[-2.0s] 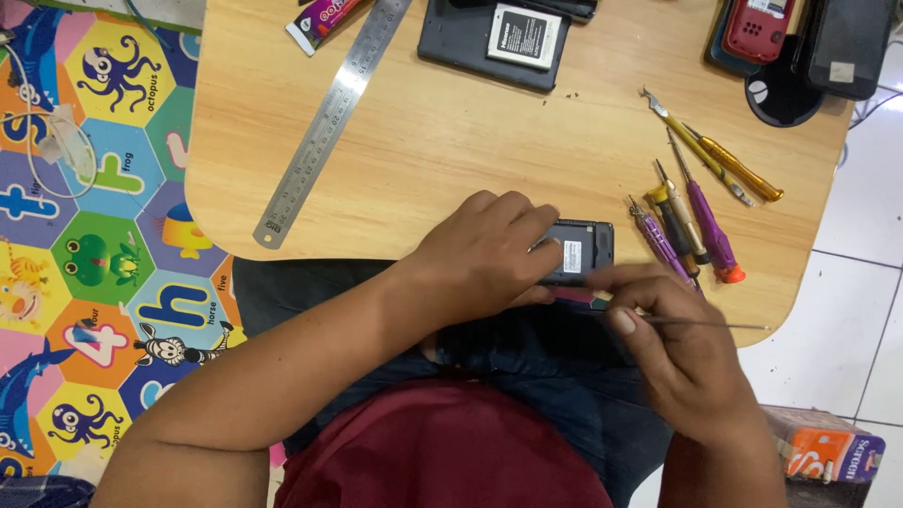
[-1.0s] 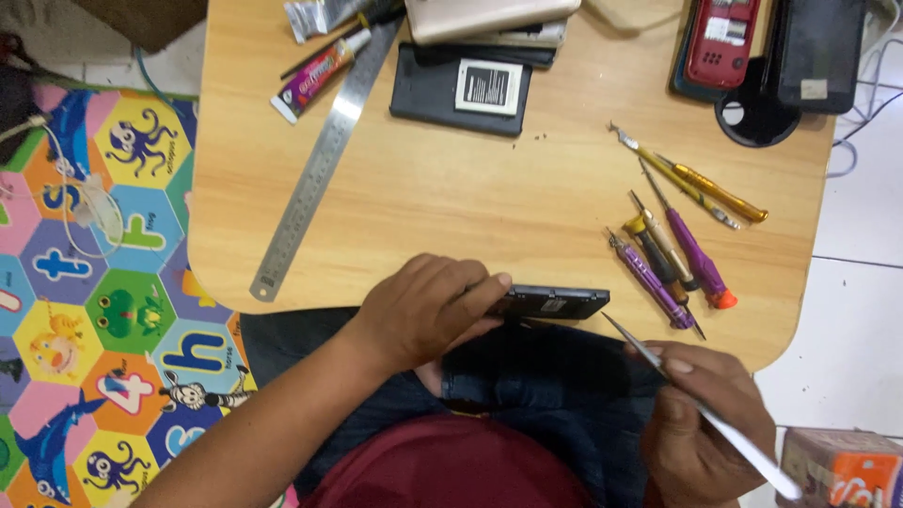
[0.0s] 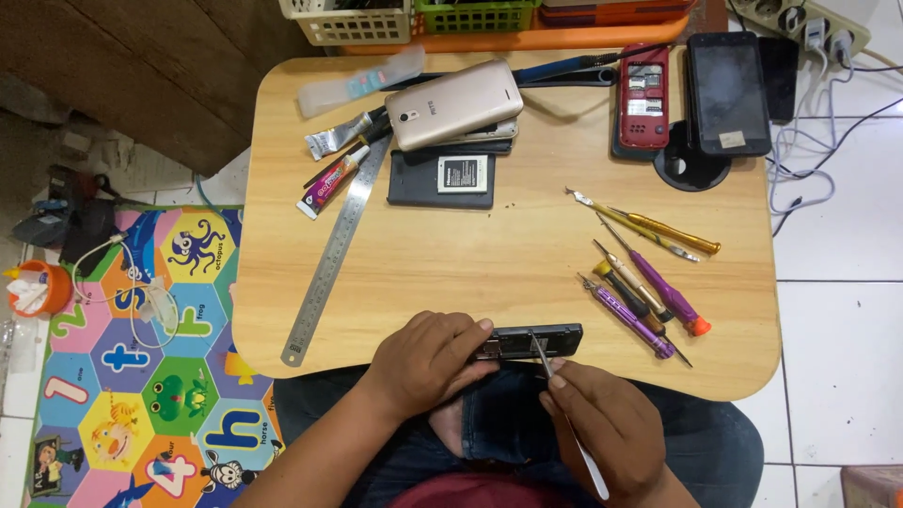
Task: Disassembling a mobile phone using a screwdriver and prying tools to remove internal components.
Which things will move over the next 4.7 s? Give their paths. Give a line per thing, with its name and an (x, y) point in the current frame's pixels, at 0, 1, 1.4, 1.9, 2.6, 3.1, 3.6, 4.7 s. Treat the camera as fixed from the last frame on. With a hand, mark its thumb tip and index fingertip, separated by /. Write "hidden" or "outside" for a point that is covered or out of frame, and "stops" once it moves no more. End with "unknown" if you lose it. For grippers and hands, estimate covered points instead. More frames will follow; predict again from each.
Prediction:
black smartphone with back cover removed: (525, 341) (513, 329) (506, 322) (506, 322) (506, 322) (523, 332) (531, 341) (503, 373)
metal tweezers: (570, 418) (658, 410) (640, 415) (591, 445) (630, 401) (639, 348) (639, 355) (604, 428)
left hand: (493, 362)/(488, 321) (491, 363)/(479, 298) (504, 394)/(499, 337) (513, 433)/(517, 432) (468, 368)/(444, 289) (500, 386)/(481, 307) (519, 406)/(519, 301) (456, 303)/(535, 306)
right hand: (548, 394)/(553, 378) (623, 393)/(634, 380) (608, 403)/(612, 392) (551, 456)/(551, 433) (597, 399)/(606, 385) (619, 342)/(624, 334) (622, 350)/(626, 341) (560, 404)/(580, 399)

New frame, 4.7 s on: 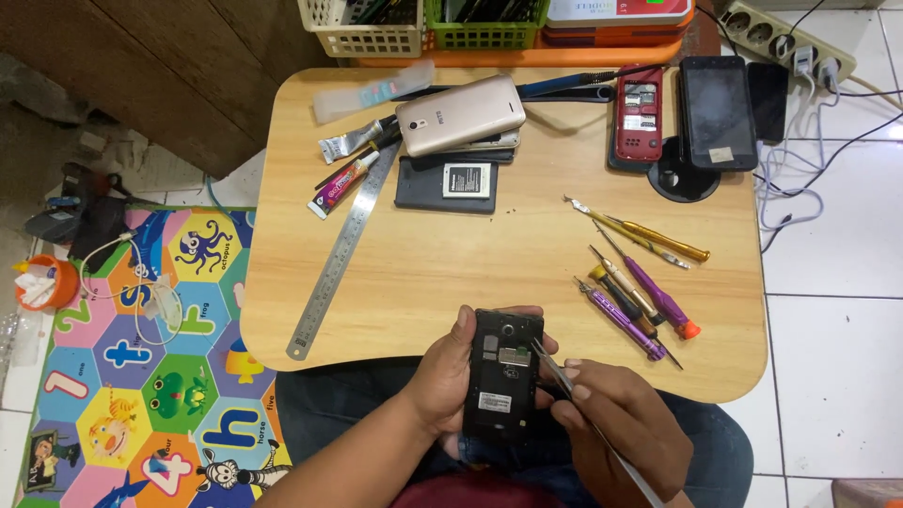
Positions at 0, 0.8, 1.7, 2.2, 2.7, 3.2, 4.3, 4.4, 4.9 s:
black smartphone with back cover removed: (502, 373) (510, 380) (512, 397) (510, 399) (506, 385) (506, 387) (502, 374) (497, 376) (487, 354)
metal tweezers: (597, 423) (586, 432) (632, 378) (615, 340) (586, 394) (605, 436) (712, 427) (679, 394) (639, 363)
left hand: (458, 302)/(534, 309) (487, 360)/(547, 341) (494, 368)/(547, 371) (497, 365)/(546, 375) (486, 352)/(540, 351) (489, 362)/(541, 357) (490, 347)/(542, 346) (479, 346)/(534, 345) (469, 318)/(522, 311)
right hand: (556, 401)/(574, 395) (556, 410)/(569, 412) (573, 383)/(574, 383) (576, 353)/(572, 363) (551, 393)/(564, 385) (550, 412)/(572, 397) (672, 414)/(664, 407) (648, 381)/(668, 339) (633, 360)/(622, 349)

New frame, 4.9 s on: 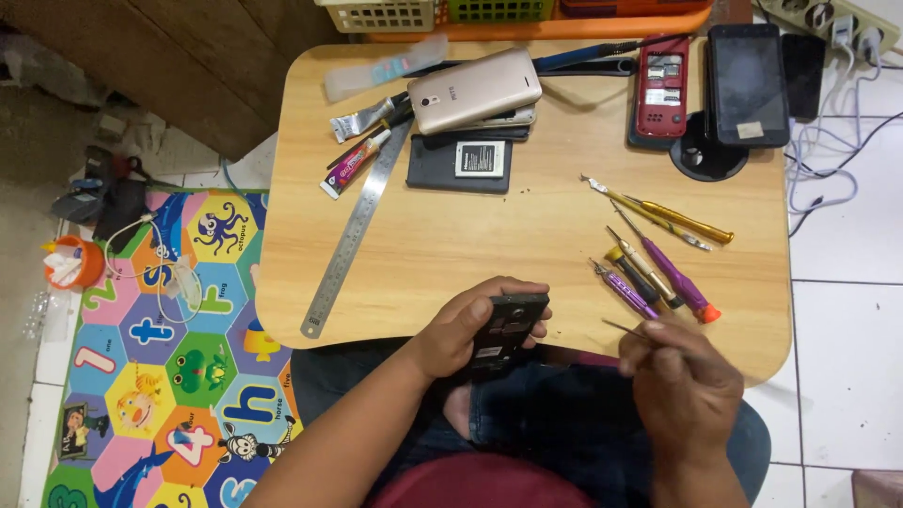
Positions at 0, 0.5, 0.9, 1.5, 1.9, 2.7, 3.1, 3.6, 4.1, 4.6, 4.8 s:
metal tweezers: (663, 346) (594, 394) (593, 395) (617, 341) (621, 336) (613, 305) (673, 379) (604, 422) (594, 421) (619, 409) (594, 362)
left hand: (487, 298)/(542, 292) (501, 317)/(549, 304) (507, 322)/(552, 310) (510, 319)/(555, 313) (505, 321)/(555, 318) (505, 328)/(549, 332) (488, 311)/(547, 309) (478, 330)/(529, 327) (480, 314)/(531, 319) (485, 312)/(533, 315) (465, 274)/(518, 292)
right hand: (658, 343)/(646, 332) (558, 356)/(560, 360) (560, 354)/(560, 359) (571, 343)/(563, 327) (575, 343)/(569, 329) (562, 328)/(559, 328) (605, 351)/(617, 342) (566, 378)/(572, 376) (562, 371)/(570, 377) (574, 371)/(586, 368) (588, 372)/(612, 285)

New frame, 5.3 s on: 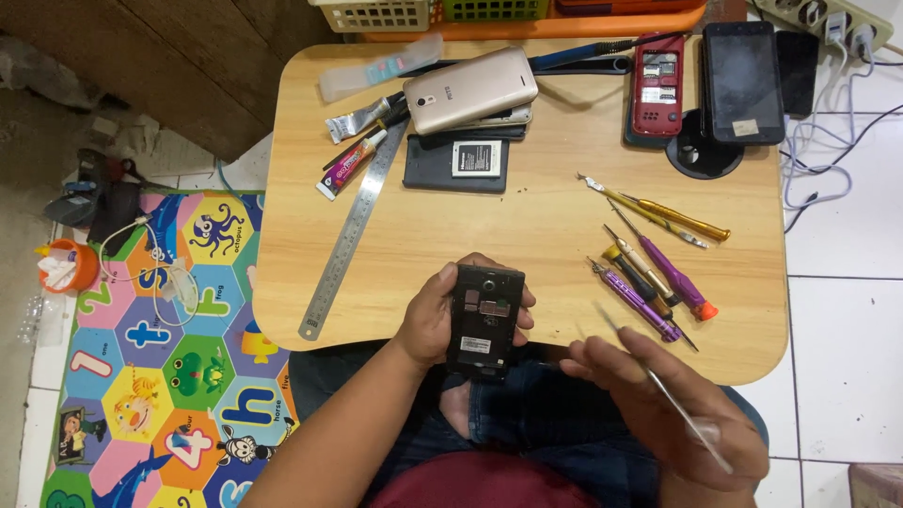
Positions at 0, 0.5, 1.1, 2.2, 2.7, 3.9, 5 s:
black smartphone with back cover removed: (484, 322) (491, 325) (495, 329) (505, 331) (506, 339) (499, 327) (496, 333)
metal tweezers: (663, 388) (650, 387) (620, 386) (595, 382) (611, 313) (594, 384) (560, 386)
left hand: (452, 264)/(503, 274) (464, 271)/(519, 282) (468, 280)/(523, 290) (490, 303)/(534, 302) (493, 309)/(536, 318) (477, 296)/(529, 288) (477, 300)/(523, 309)
right hand: (702, 423)/(623, 338) (609, 363)/(612, 343) (570, 355)/(580, 349) (567, 337)/(564, 338) (579, 315)/(573, 318) (558, 357)/(555, 349) (540, 357)/(524, 340)

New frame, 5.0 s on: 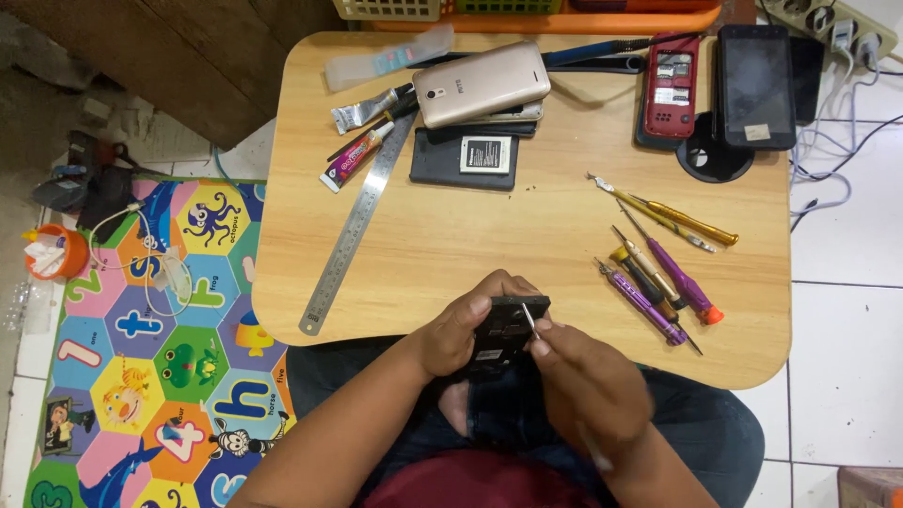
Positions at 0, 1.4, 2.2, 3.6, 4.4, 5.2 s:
black smartphone with back cover removed: (504, 332) (506, 328) (513, 332) (525, 339) (502, 329) (495, 323)
metal tweezers: (566, 387) (573, 388) (556, 393) (630, 392) (618, 418) (633, 380)
left hand: (485, 298)/(531, 308) (487, 306)/(532, 309) (494, 329)/(529, 311) (506, 332)/(541, 329) (482, 306)/(522, 302) (472, 276)/(504, 276)
right hand: (547, 357)/(529, 339) (537, 347)/(538, 341) (529, 357)/(530, 357) (568, 367)/(564, 363) (563, 391)/(562, 376) (571, 374)/(576, 368)

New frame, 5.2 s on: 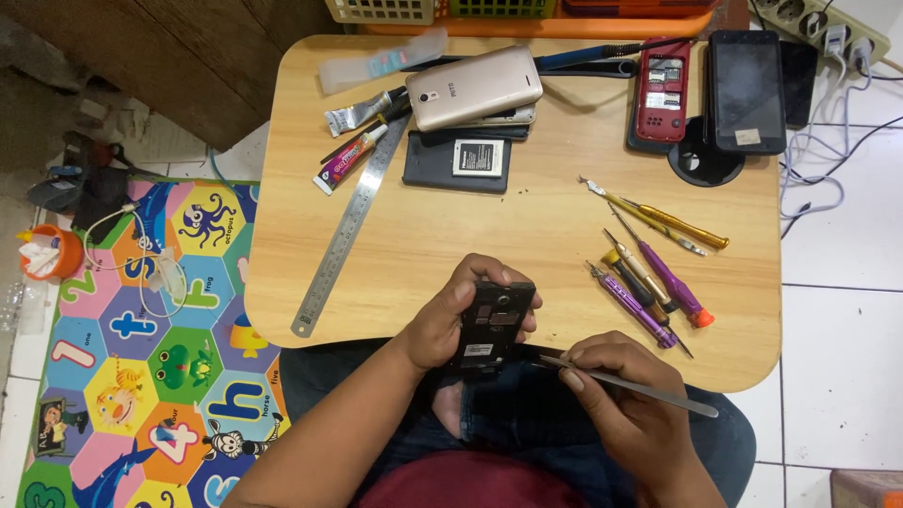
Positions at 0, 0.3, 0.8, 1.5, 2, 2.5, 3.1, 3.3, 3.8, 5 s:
black smartphone with back cover removed: (491, 327) (488, 331) (497, 332) (507, 307) (539, 338) (538, 334) (536, 329) stops
metal tweezers: (629, 385) (627, 386) (607, 387) (581, 360) (617, 348) (617, 334) (613, 323) (609, 324) (606, 328) (602, 378)
left hand: (468, 281)/(500, 281) (474, 291)/(500, 294) (478, 316)/(522, 292) (440, 256)/(461, 243) (476, 339)/(488, 298) (472, 340)/(490, 300) (487, 339)/(494, 298) (484, 334)/(491, 294) (483, 333)/(490, 284) (505, 360)/(471, 264)
right hand: (567, 379)/(572, 373) (562, 377)/(568, 367) (540, 372)/(559, 351) (535, 384)/(542, 326) (585, 362)/(579, 317) (596, 356)/(573, 311) (598, 347)/(569, 306) (589, 348)/(567, 307) (583, 356)/(566, 311) (560, 384)/(583, 310)

